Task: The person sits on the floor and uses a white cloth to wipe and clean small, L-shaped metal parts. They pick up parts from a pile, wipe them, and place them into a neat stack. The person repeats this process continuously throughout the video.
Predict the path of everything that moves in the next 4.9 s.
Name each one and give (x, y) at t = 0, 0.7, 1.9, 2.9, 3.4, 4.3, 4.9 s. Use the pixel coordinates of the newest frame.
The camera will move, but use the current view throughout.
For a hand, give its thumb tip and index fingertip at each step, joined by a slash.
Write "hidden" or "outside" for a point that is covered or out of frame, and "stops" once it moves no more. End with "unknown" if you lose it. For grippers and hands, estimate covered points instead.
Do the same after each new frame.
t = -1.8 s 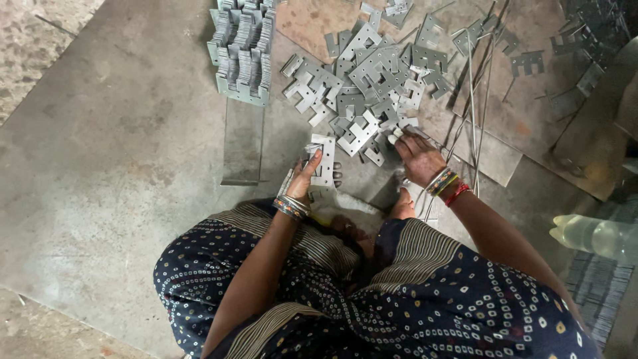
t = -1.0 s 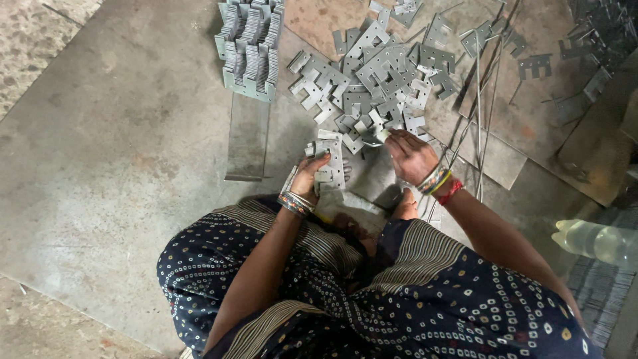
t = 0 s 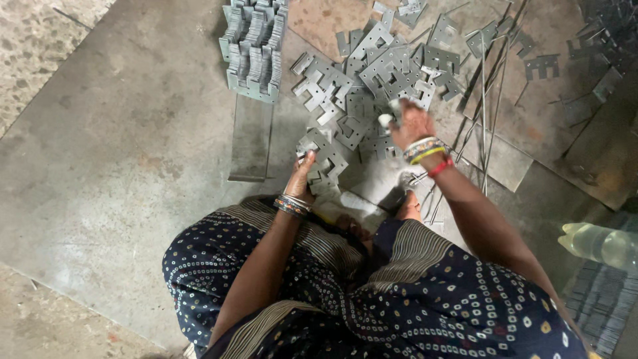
left hand: (312, 153)/(312, 151) (304, 142)/(329, 147) (313, 156)/(322, 154) (311, 155)/(322, 154) (316, 158)/(325, 158) (315, 161)/(325, 158) (323, 166)/(322, 159)
right hand: (389, 126)/(395, 110) (384, 148)/(380, 132) (372, 135)/(360, 123) (389, 137)/(387, 120) (404, 122)/(397, 108) (388, 136)/(382, 112) (358, 129)/(364, 108)

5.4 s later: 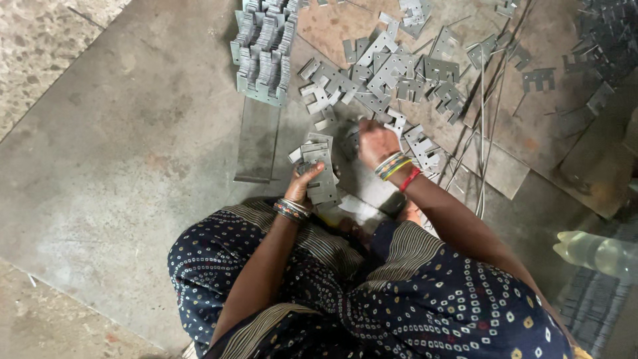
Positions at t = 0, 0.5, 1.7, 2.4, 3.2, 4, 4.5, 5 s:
notched metal hinge plate: hidden hidden hidden (395, 144) (355, 144) (314, 171) hidden hidden
notched metal hinge plate: hidden hidden hidden hidden hidden (379, 154) (336, 153) (319, 167)
left hand: (320, 167)/(321, 158) (319, 165)/(323, 161) (308, 158)/(318, 156) (307, 156)/(316, 152) (307, 161)/(316, 155) (302, 155)/(318, 154) (303, 154)/(320, 153) (316, 163)/(319, 158)
right hand: (365, 147)/(367, 126) (387, 132)/(414, 116) (386, 143)/(381, 133) (393, 149)/(400, 134) (371, 144)/(370, 126) (390, 145)/(375, 136) (403, 142)/(394, 137) (424, 152)/(433, 141)

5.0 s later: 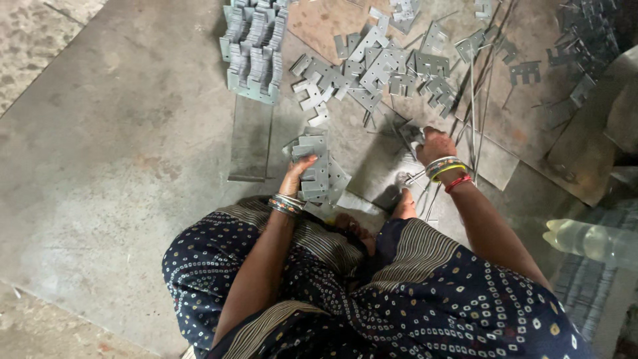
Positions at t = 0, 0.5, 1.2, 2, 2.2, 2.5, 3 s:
stack of metal hinge plates: (315, 168) (314, 168) (360, 149) (339, 159) (339, 160) (343, 159) (351, 157)
left hand: (310, 160)/(313, 155) (309, 158)/(310, 153) (348, 169)/(352, 141) (302, 172)/(317, 166) (278, 149)/(278, 141) (330, 144)/(329, 137) (318, 131)/(325, 115)
right hand: (417, 147)/(425, 135) (410, 138)/(410, 126) (354, 170)/(373, 127) (356, 174)/(357, 142) (352, 175)/(355, 142) (353, 177)/(367, 130) (349, 175)/(369, 129)

